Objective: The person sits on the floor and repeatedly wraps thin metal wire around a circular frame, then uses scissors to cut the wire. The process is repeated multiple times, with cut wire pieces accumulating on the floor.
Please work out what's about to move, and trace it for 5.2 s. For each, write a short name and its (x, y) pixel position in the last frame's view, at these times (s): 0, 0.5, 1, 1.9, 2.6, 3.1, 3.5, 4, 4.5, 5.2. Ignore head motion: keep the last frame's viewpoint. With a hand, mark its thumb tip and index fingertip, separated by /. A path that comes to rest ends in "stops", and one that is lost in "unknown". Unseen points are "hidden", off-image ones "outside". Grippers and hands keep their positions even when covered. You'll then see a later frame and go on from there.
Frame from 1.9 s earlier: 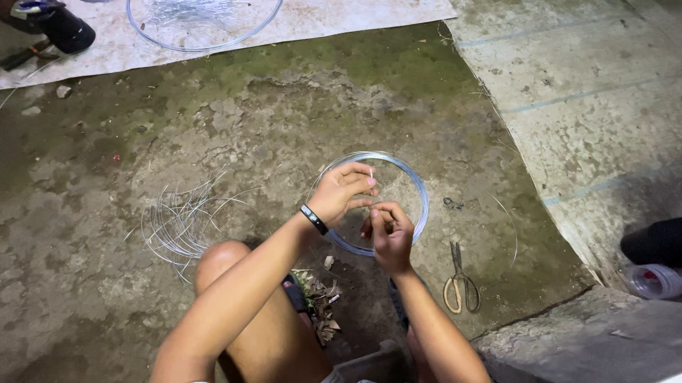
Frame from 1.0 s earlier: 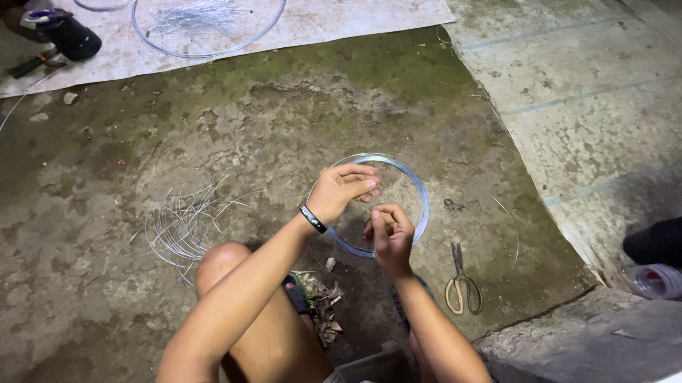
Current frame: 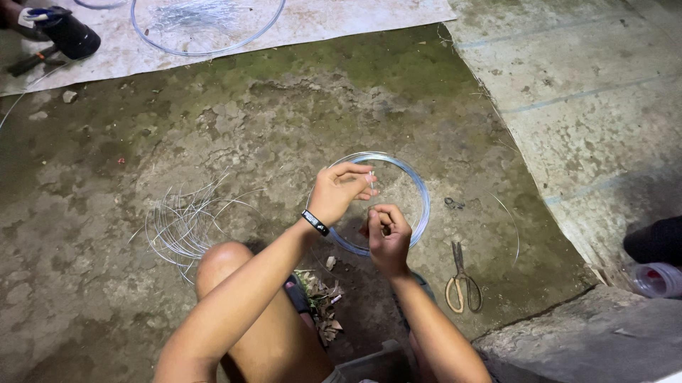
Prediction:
long looped wire strand: (372, 194) (370, 195) (369, 195) (374, 195) (358, 190) (366, 189) (375, 190) (363, 192) (374, 190) (374, 193)
left hand: (366, 178)/(371, 170) (367, 178)/(367, 168) (367, 179)/(368, 172) (371, 188)/(372, 177) (340, 155)/(339, 147) (346, 161)/(337, 148) (375, 199)/(378, 200) (349, 169)/(353, 170) (374, 198)/(374, 199) (375, 199)/(376, 201)

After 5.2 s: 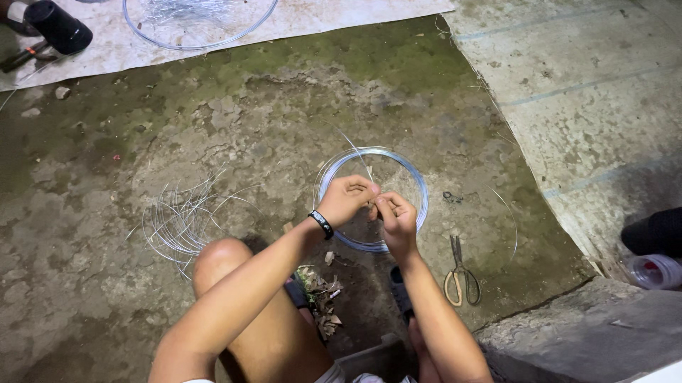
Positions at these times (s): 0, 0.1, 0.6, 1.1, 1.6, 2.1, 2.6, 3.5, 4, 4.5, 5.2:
metal scissors: (459, 272) (459, 272) (459, 272) (459, 272) (459, 272) (459, 272) (459, 272) (459, 272) (461, 277) (460, 276) (478, 172)
long looped wire strand: (373, 185) (373, 186) (362, 186) (379, 205) (370, 218) (374, 211) (372, 214) (372, 218) (374, 224) (372, 219) (366, 207)
left hand: (374, 192)/(375, 193) (373, 189)/(375, 191) (349, 164)/(351, 167) (376, 209)/(374, 195) (361, 226)/(361, 224) (360, 214)/(360, 212) (364, 217)/(361, 213) (369, 226)/(366, 226) (368, 221)/(366, 224) (366, 216)/(365, 219) (357, 203)/(360, 207)
right hand: (378, 200)/(372, 203) (377, 200)/(371, 203) (373, 204)/(369, 208) (382, 211)/(382, 215) (375, 227)/(376, 229) (382, 209)/(380, 215) (376, 220)/(377, 222) (376, 227)/(374, 225) (456, 281)/(469, 278) (456, 293)/(476, 285) (467, 194)/(470, 175)

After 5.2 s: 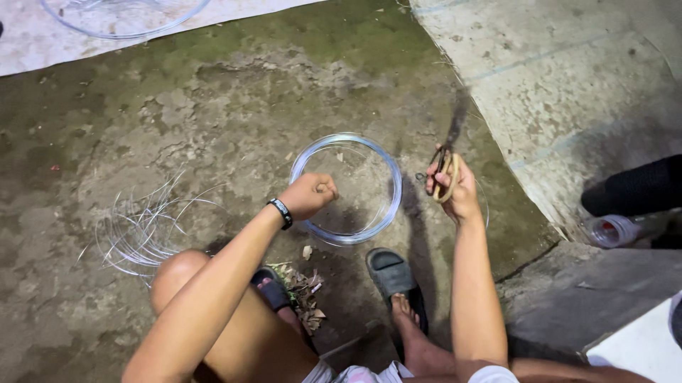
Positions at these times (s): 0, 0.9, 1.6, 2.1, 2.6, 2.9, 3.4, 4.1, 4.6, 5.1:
metal scissors: (448, 154) (352, 201) (350, 200) stops
long looped wire strand: (340, 198) (327, 172) (345, 190) stops
left hand: (331, 195)/(334, 198) (318, 175)/(319, 177) (333, 192)/(334, 195) stops
right hand: (438, 177)/(439, 157) (362, 208)/(336, 209) (358, 205)/(338, 202) (357, 209)/(337, 203) (358, 208)/(340, 201) (354, 206)/(333, 207) (354, 207)/(332, 205) (349, 207)/(336, 213) (343, 224)/(343, 220) (341, 223)/(345, 221)

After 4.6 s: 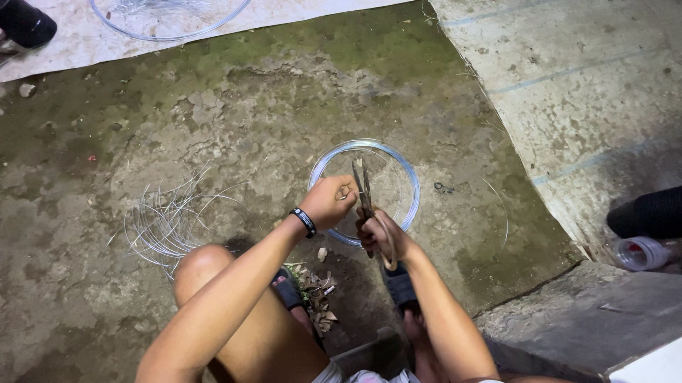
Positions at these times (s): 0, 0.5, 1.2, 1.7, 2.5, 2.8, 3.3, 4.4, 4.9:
metal scissors: (367, 204) (368, 204) (370, 203) (393, 191) (402, 192) (403, 192) (413, 194) (244, 237) (356, 219)
long looped wire strand: (362, 193) (364, 192) (322, 153) stops
short wire piece: hidden hidden (359, 191) (363, 193) (371, 197) (372, 197) (336, 159) (142, 204) (182, 184)
left hand: (354, 194)/(353, 194) (356, 193)/(355, 193) (358, 192)/(358, 191) (362, 193)/(360, 192) (371, 198)/(368, 199) (371, 196)/(367, 200) (337, 170)/(335, 169) (120, 203)/(125, 202) (172, 174)/(177, 181)
right hand: (363, 226)/(364, 222) (362, 225)/(365, 223) (360, 222)/(364, 222) (372, 198)/(371, 195) (378, 198)/(378, 200) (378, 198)/(379, 200) (392, 194)/(394, 195) (227, 243)/(233, 247) (348, 222)/(357, 219)

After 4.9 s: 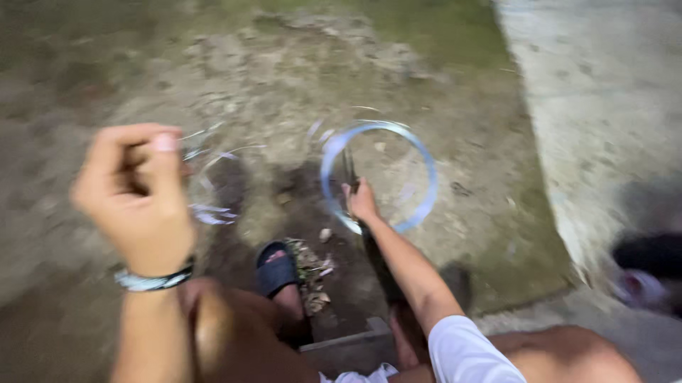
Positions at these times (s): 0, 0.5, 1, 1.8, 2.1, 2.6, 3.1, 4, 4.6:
metal scissors: (352, 181) (459, 230) stops
long looped wire strand: (317, 128) (317, 128) (317, 128) (317, 128) (317, 128) (317, 128) (317, 128) (421, 162) (445, 148)
short wire piece: (177, 153) (226, 132) (269, 113) (257, 121) (257, 117) (257, 108) (267, 98) (269, 106) (346, 128)
left hand: (161, 131)/(167, 141) (234, 102)/(235, 118) (255, 106)/(257, 114) (245, 108)/(245, 116) (246, 113)/(244, 121) (248, 103)/(242, 114) (258, 94)/(257, 98) (261, 100)/(261, 101) (316, 96)/(314, 100)
right hand: (344, 183)/(353, 182) (453, 242)/(462, 234) (367, 208)/(364, 199) (406, 194)/(406, 195) (413, 185)/(413, 188) (409, 174)/(413, 177) (406, 175)/(411, 177) (409, 170)/(412, 172) (416, 152)/(416, 153)

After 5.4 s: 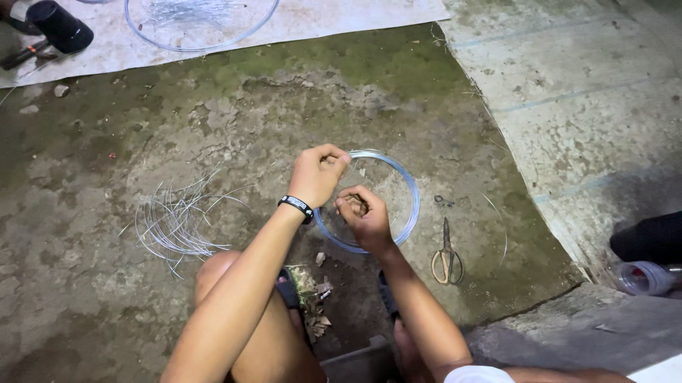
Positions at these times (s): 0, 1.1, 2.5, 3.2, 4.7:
short wire piece: (347, 164) (350, 180) (350, 178) (344, 178) (344, 179)
left hand: (345, 159)/(343, 160) (351, 176)/(350, 176) (350, 175)/(353, 165) (342, 175)/(344, 175) (346, 170)/(345, 169)

